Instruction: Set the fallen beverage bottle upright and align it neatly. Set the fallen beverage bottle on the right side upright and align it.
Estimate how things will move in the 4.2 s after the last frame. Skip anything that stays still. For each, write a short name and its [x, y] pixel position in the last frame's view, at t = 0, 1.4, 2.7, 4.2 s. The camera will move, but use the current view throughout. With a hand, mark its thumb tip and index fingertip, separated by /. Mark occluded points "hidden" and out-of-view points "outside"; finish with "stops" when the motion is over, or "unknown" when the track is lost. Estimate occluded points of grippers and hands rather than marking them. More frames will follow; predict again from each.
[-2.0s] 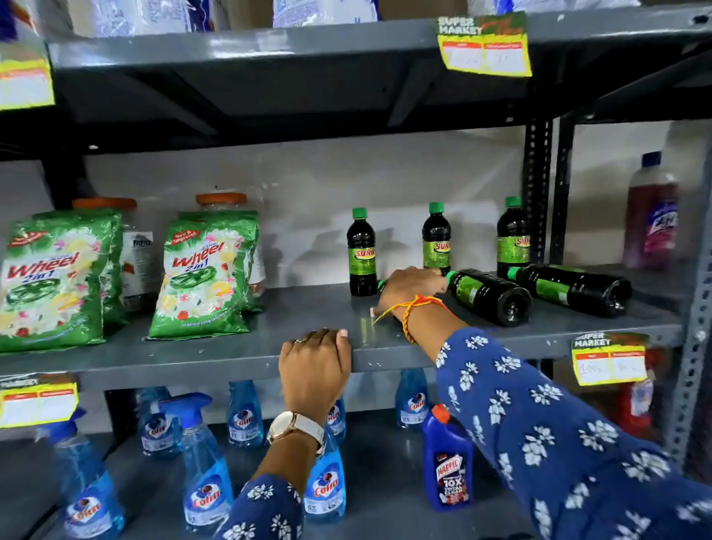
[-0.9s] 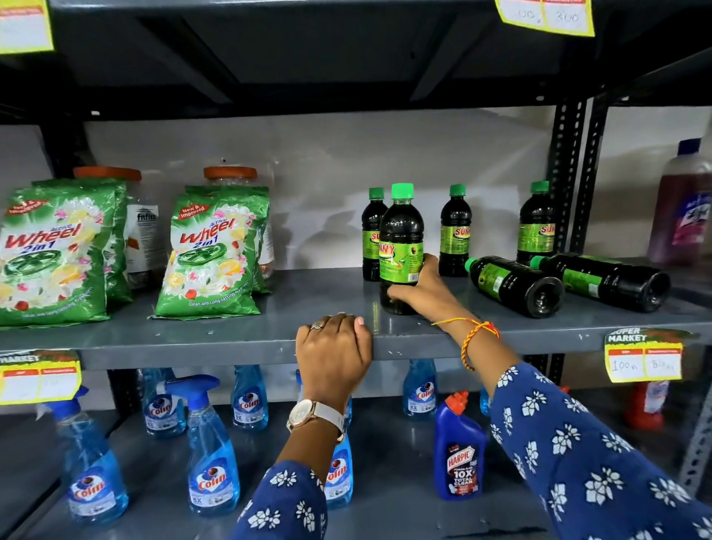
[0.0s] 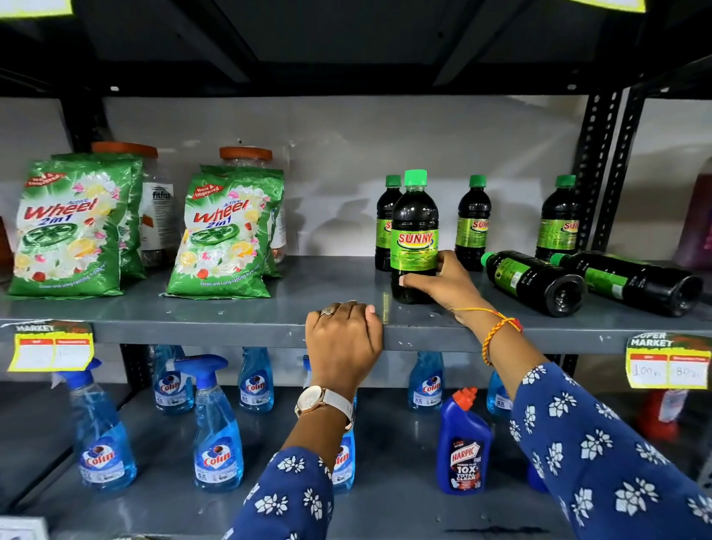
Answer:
dark Sunny bottle with green cap: [534, 283] [534, 283] [516, 242] [524, 244]
left hand: [363, 307]/[362, 326] [367, 300]/[356, 284] [510, 310]/[499, 322] [508, 312]/[498, 322]
right hand: [395, 281]/[421, 261] [449, 259]/[481, 250] [514, 278]/[533, 251] [512, 287]/[520, 266]

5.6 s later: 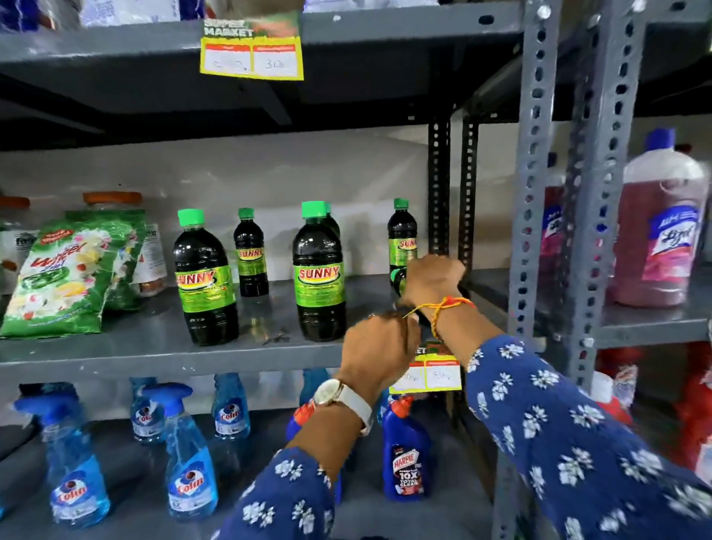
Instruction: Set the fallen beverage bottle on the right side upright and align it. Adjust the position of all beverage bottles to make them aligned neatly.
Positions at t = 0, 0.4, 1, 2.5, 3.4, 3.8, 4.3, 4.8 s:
dark Sunny bottle with green cap: hidden [410, 262] [417, 259] [419, 261] [429, 268] stops
left hand: [417, 314]/[402, 332] [403, 308]/[391, 331] [404, 310]/[390, 339] [401, 311]/[385, 336] [400, 314]/[383, 340] [295, 290]/[298, 265] [234, 322]/[190, 315] [233, 324]/[191, 318]

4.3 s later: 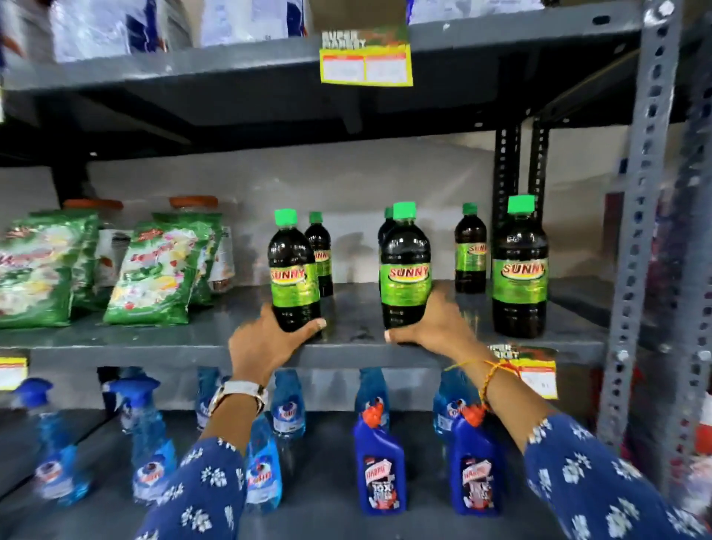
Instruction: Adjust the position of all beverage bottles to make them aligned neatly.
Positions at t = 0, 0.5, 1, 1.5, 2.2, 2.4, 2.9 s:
left hand: [320, 319]/[275, 312] [321, 322]/[277, 314] [321, 323]/[271, 308] [438, 288]/[367, 245] [436, 316]/[385, 298] [436, 316]/[386, 298] [439, 313]/[383, 289]
right hand: [380, 337]/[405, 303] [382, 338]/[405, 305] [379, 333]/[413, 297] [508, 287]/[557, 266] [497, 316]/[511, 300] [498, 318]/[511, 302] [498, 314]/[512, 294]

